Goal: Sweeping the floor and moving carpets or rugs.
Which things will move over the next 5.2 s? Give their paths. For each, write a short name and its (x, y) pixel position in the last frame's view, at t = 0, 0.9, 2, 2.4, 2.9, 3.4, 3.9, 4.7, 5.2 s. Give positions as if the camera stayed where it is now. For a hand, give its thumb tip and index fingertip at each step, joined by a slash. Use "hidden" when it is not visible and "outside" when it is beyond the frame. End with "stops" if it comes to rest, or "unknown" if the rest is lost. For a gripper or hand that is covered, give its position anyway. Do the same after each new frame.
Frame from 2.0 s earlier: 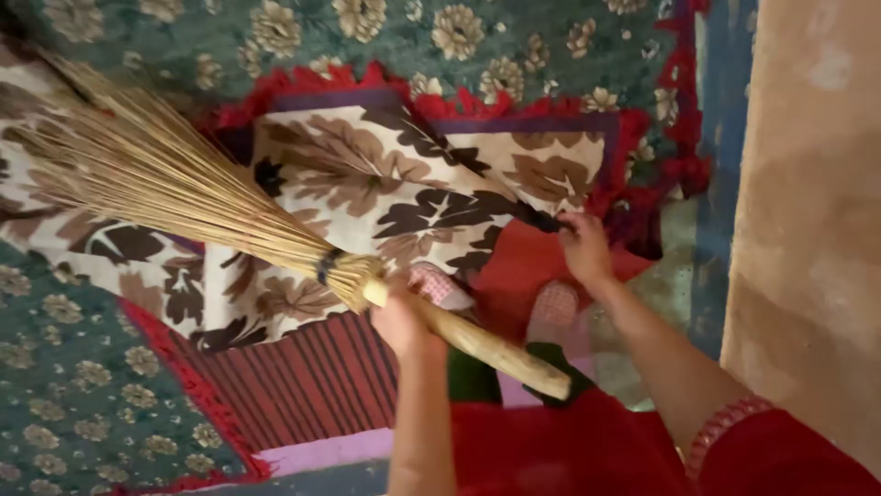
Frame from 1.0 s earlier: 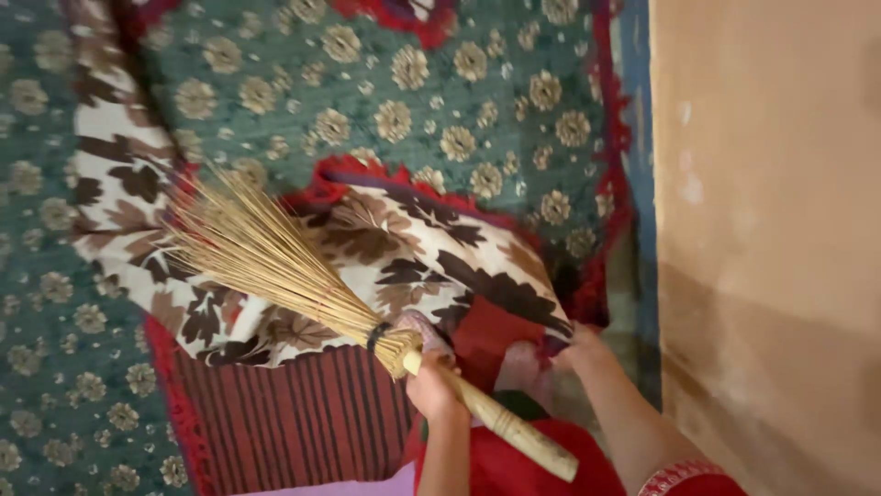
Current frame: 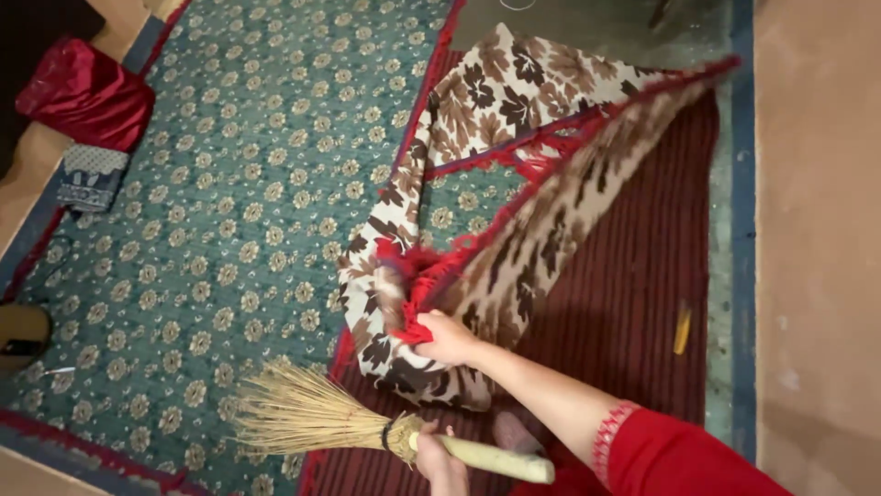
straw hand broom: (385, 434) (431, 451) (458, 338) (366, 262) (447, 308) (453, 414) outside (227, 469) (133, 365)
leaf-print rug with green floral side: (489, 220) (504, 225) (432, 233) stops
left hand: (434, 420)/(430, 424) (466, 436)/(460, 438) (492, 333)/(490, 335) (429, 276)/(432, 278) (471, 311)/(478, 322) (497, 365)/(507, 363) (490, 452)/(500, 442) outside/(266, 477) outside
right hand: (419, 346)/(420, 328) (553, 338)/(549, 343) (543, 329)/(541, 332) (455, 302)/(452, 294) (475, 331)/(482, 326) (521, 372)/(530, 368) (517, 473)/(522, 469) (280, 464)/(284, 466) (179, 405)/(191, 398)

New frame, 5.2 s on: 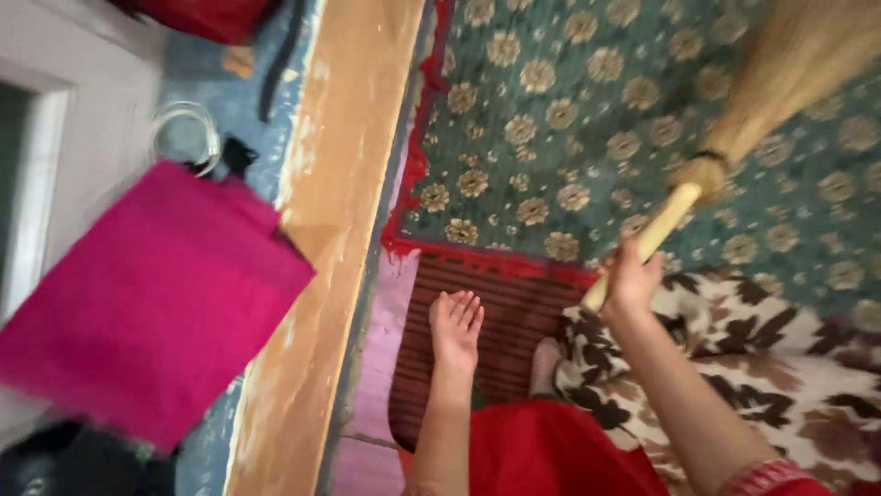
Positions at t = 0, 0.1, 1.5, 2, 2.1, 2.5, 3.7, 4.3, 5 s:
straw hand broom: (716, 154) (674, 147) (685, 172) (835, 115) (739, 153) (605, 296) outside outside outside
green floral rug with red fringe: (633, 124) (633, 124) (660, 125) outside stops
left hand: (441, 294)/(459, 294) (428, 275)/(443, 275) (560, 232)/(564, 211) (688, 341)/(696, 327) (650, 349)/(647, 339) (612, 353)/(617, 372) outside outside outside
right hand: (626, 232)/(632, 244) (597, 204)/(601, 215) (600, 247)/(606, 250) (750, 288)/(758, 287) (723, 339)/(730, 326) (637, 395)/(628, 386) outside outside outside

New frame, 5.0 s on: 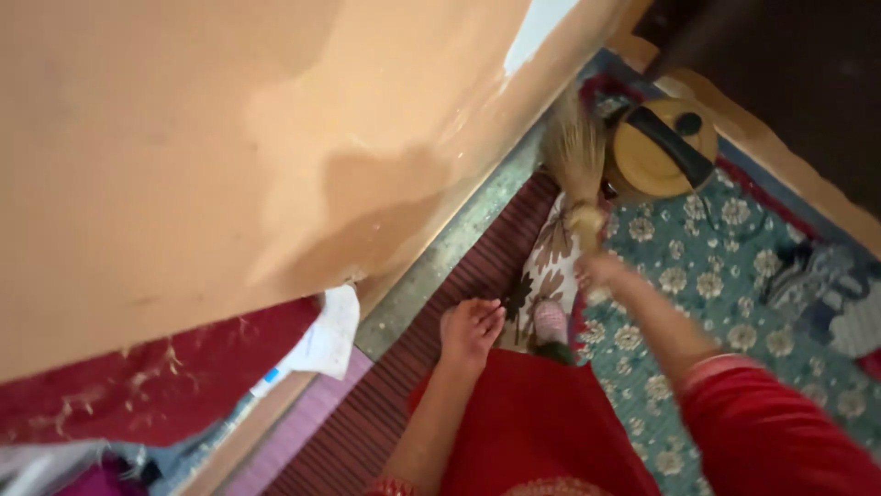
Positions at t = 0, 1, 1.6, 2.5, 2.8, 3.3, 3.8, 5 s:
straw hand broom: (582, 200) (488, 337) (569, 294) (497, 374) (397, 471) (441, 414) outside (390, 462)
left hand: (474, 298)/(482, 302) (513, 372)/(522, 375) (500, 429)/(507, 434) (536, 375)/(542, 376) (428, 470)/(435, 469) (510, 408)/(512, 410) outside (441, 451)/(446, 451)
right hand: (572, 265)/(573, 271) (549, 350)/(555, 353) (577, 343)/(564, 342) (554, 409)/(558, 409) (441, 475)/(449, 482) (523, 444)/(527, 441) outside (458, 487)/(462, 488)

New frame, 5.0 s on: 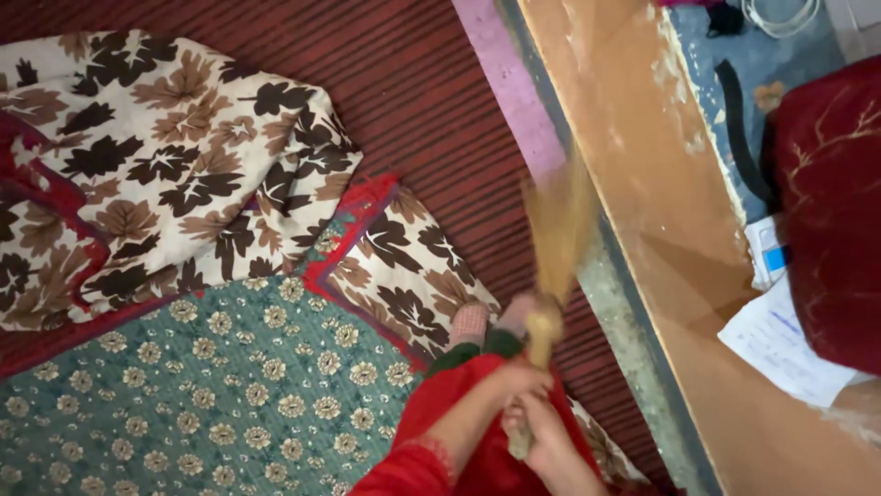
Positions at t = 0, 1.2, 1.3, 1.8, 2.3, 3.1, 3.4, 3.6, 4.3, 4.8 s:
straw hand broom: (549, 300) (515, 77) outside (470, 78) outside (374, 11) (426, 16) outside outside outside
left hand: (549, 370)/(544, 372) (526, 75)/(527, 83) outside/(507, 6) (468, 98)/(464, 104) outside (467, 73)/(465, 76) (516, 66)/(517, 74) outside outside outside
right hand: (519, 385)/(516, 389) (510, 46)/(515, 47) outside (452, 107)/(448, 112) outside (454, 78)/(460, 92) outside/(498, 22) (545, 77)/(537, 80) outside (569, 78)/(565, 60)

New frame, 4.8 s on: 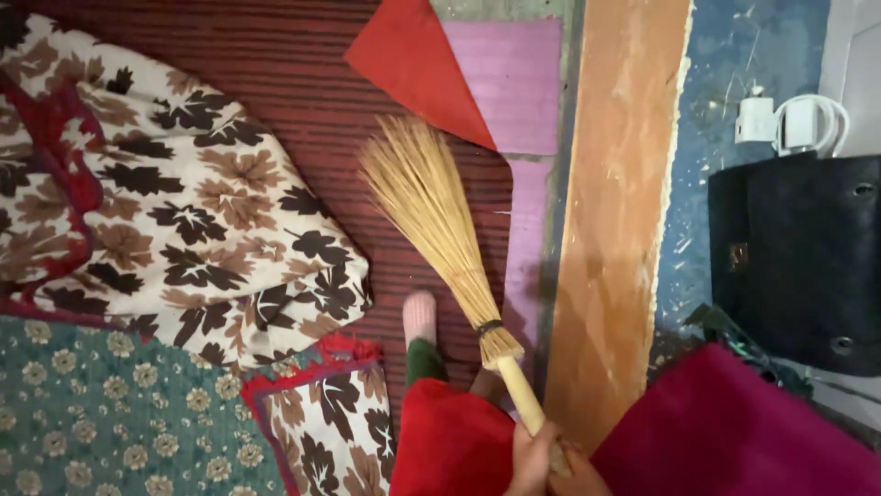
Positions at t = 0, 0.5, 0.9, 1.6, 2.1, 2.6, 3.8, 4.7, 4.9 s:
straw hand broom: (479, 310) (499, 146) (505, 91) (521, 32) (546, 14) outside outside outside (417, 6)
left hand: (554, 422)/(554, 422) (509, 208)/(505, 217) (495, 157)/(490, 163) (536, 95)/(531, 103) (560, 85)/(559, 89) (604, 9)/(605, 21) (566, 7)/(565, 11) (530, 55)/(533, 60) (495, 41)/(496, 48)
right hand: (540, 474)/(547, 449) (482, 206)/(479, 200) (458, 179)/(456, 181) (509, 103)/(512, 105) (546, 76)/(541, 88) (598, 32)/(584, 25) (523, 50)/(520, 62) (500, 68)/(500, 82) (495, 46)/(491, 64)

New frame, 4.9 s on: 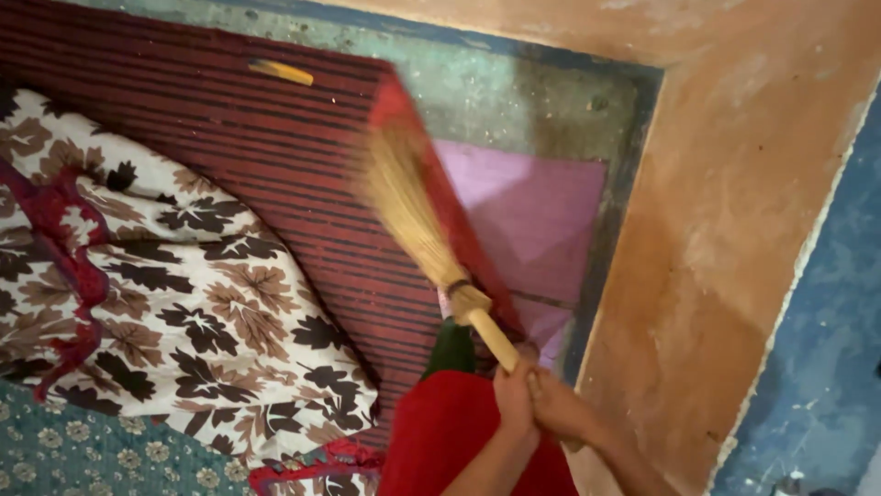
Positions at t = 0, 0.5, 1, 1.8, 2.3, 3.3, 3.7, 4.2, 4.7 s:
straw hand broom: (454, 282) (545, 274) (299, 263) (281, 187) (544, 223) (373, 176) (167, 63) (431, 221) (196, 122)
left hand: (532, 361)/(533, 362) (567, 382)/(563, 384) (428, 299)/(431, 301) (409, 236)/(403, 239) (565, 317)/(564, 321) (401, 257)/(406, 263) (276, 130)/(278, 135) (453, 334)/(456, 320) (347, 193)/(344, 197)
right hand: (532, 380)/(526, 379) (540, 405)/(537, 399) (441, 327)/(435, 312) (412, 266)/(410, 263) (499, 300)/(494, 297) (368, 290)/(374, 285) (241, 144)/(247, 160) (422, 366)/(431, 350) (345, 231)/(350, 231)

